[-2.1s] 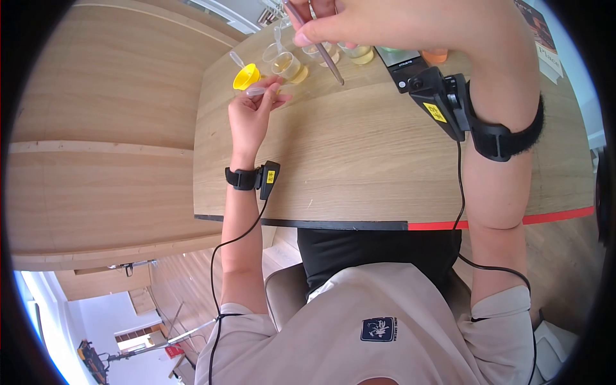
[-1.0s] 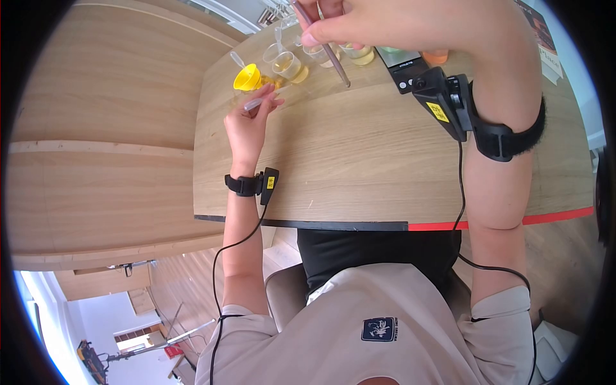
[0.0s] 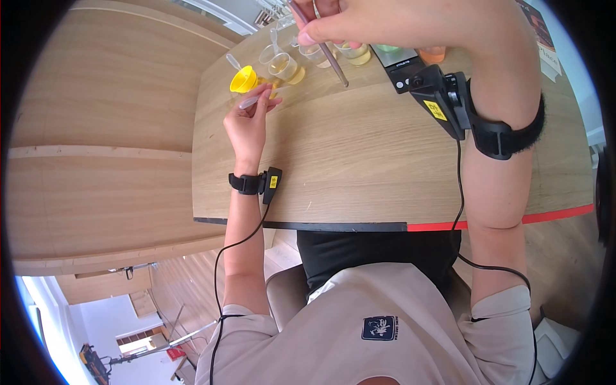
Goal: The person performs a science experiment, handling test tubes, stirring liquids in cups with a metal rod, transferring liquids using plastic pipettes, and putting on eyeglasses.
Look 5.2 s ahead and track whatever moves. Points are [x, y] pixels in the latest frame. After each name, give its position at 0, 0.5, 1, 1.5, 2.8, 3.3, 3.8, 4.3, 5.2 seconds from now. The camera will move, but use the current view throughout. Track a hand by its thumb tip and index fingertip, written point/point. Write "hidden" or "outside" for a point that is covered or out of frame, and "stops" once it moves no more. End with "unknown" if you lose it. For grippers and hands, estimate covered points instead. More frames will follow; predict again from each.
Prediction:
metal stirring rod: [321, 43] [317, 45] [321, 45] [319, 42] [310, 40] [262, 49] [312, 76] [321, 69] [322, 29]
clear plastic pipette: [262, 95] [258, 91] [263, 85] [257, 96] [247, 105] [240, 105] [244, 104] [256, 106] [242, 103]
left hand: [267, 93]/[268, 84] [265, 88]/[264, 82] [261, 82]/[263, 77] [264, 92]/[264, 85] [253, 101]/[253, 96] [236, 102]/[244, 102] [243, 102]/[252, 99] [254, 106]/[259, 100] [241, 103]/[247, 97]
right hand: [314, 29]/[329, 27] [290, 40]/[311, 39] [290, 44]/[314, 43] [329, 21]/[348, 29] [319, 31]/[339, 28] [262, 50]/[268, 46] [315, 71]/[318, 61] [326, 54]/[331, 52] [324, 19]/[328, 21]

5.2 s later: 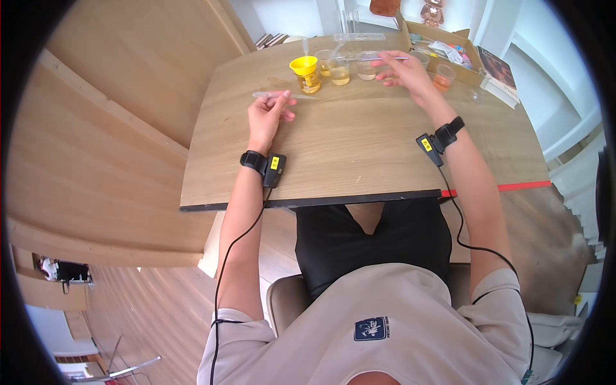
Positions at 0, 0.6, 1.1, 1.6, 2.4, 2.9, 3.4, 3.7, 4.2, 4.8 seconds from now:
metal stirring rod: [375, 60] [387, 53] [379, 83] [374, 79] [384, 75] [393, 70] [397, 66] [400, 66] [404, 63] [406, 62]
clear plastic pipette: [285, 96] [282, 94] [290, 97] [293, 100] [293, 103] [296, 67] [319, 63] [318, 59] [327, 57] [330, 56]
left hand: [287, 94]/[288, 93] [284, 91]/[286, 92] [294, 95]/[294, 94] [298, 100]/[296, 96] [297, 104]/[296, 100] [307, 64]/[303, 66] [325, 62]/[320, 63] [327, 58]/[322, 58] [334, 59]/[326, 60] [334, 56]/[332, 55]
right hand: [384, 54]/[378, 56] [391, 49]/[385, 52] [385, 77]/[382, 78] [382, 75]/[379, 77] [396, 68]/[391, 70] [407, 64]/[399, 66] [413, 60]/[403, 62] [416, 60]/[405, 62] [419, 57]/[409, 59] [421, 56]/[410, 57]

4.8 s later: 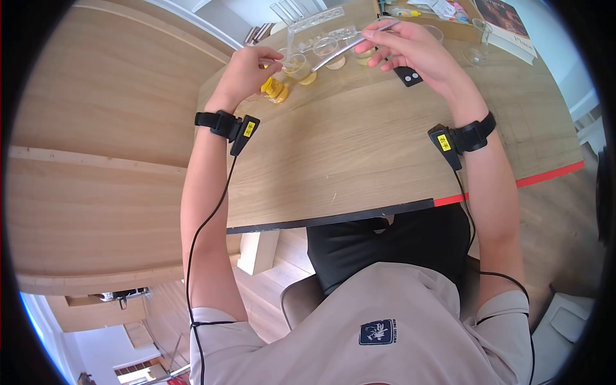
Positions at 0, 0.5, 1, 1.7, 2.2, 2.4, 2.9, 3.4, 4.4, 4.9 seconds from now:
left hand: [281, 63]/[282, 61] [285, 65]/[281, 65] [279, 62]/[279, 56] [282, 65]/[270, 68] [279, 62]/[281, 59] [280, 60]/[281, 59] [280, 64]/[279, 61] [277, 69]/[273, 64] [272, 65]/[276, 60] [268, 67]/[268, 61]

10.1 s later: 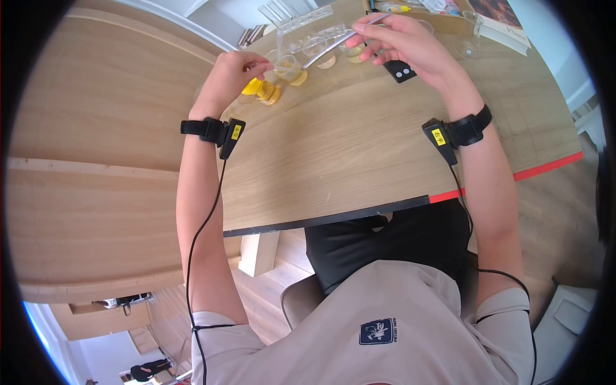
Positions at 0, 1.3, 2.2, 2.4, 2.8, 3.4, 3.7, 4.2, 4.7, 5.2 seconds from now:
metal stirring rod: [346, 38] [348, 39] [350, 40] [350, 41] [343, 41] [340, 55] [320, 37] [298, 33] [315, 26] [299, 42]
clear plastic pipette: [271, 66] [266, 67] [254, 65] [254, 66] [253, 63] [232, 74] [217, 102] [206, 118] [208, 122] [210, 126]
left hand: [266, 66]/[266, 63] [261, 66]/[261, 64] [246, 66]/[247, 64] [245, 66]/[246, 62] [250, 71]/[245, 63] [230, 83]/[230, 77] [213, 111]/[217, 108] [198, 119]/[209, 123] [211, 115]/[215, 115] [187, 127]/[196, 123]
right hand: [359, 26]/[353, 30] [361, 28]/[354, 30] [363, 29]/[356, 32] [363, 29]/[356, 32] [360, 29]/[352, 34] [354, 39]/[353, 40] [322, 30]/[330, 30] [296, 31]/[307, 27] [300, 31]/[305, 27] [299, 40]/[303, 37]

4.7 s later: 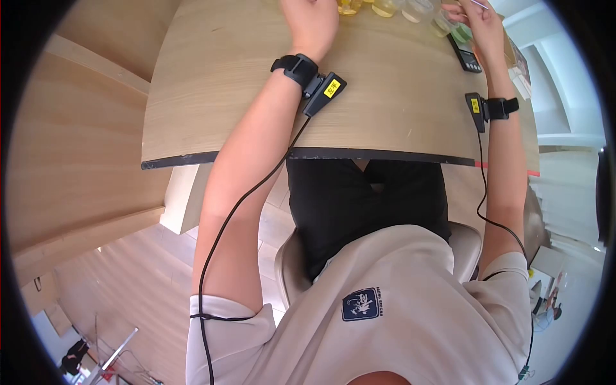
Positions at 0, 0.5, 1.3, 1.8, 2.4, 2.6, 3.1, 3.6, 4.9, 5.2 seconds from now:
metal stirring rod: [474, 3] outside outside outside outside [447, 0] outside outside [438, 4] [446, 4]
clear plastic pipette: outside outside outside hidden outside hidden hidden hidden [361, 13] [365, 13]
right hand: outside outside outside outside [456, 0]/outside [456, 2]/[452, 1] [461, 2]/outside [453, 1]/outside [457, 7]/[448, 5] [466, 12]/[453, 8]

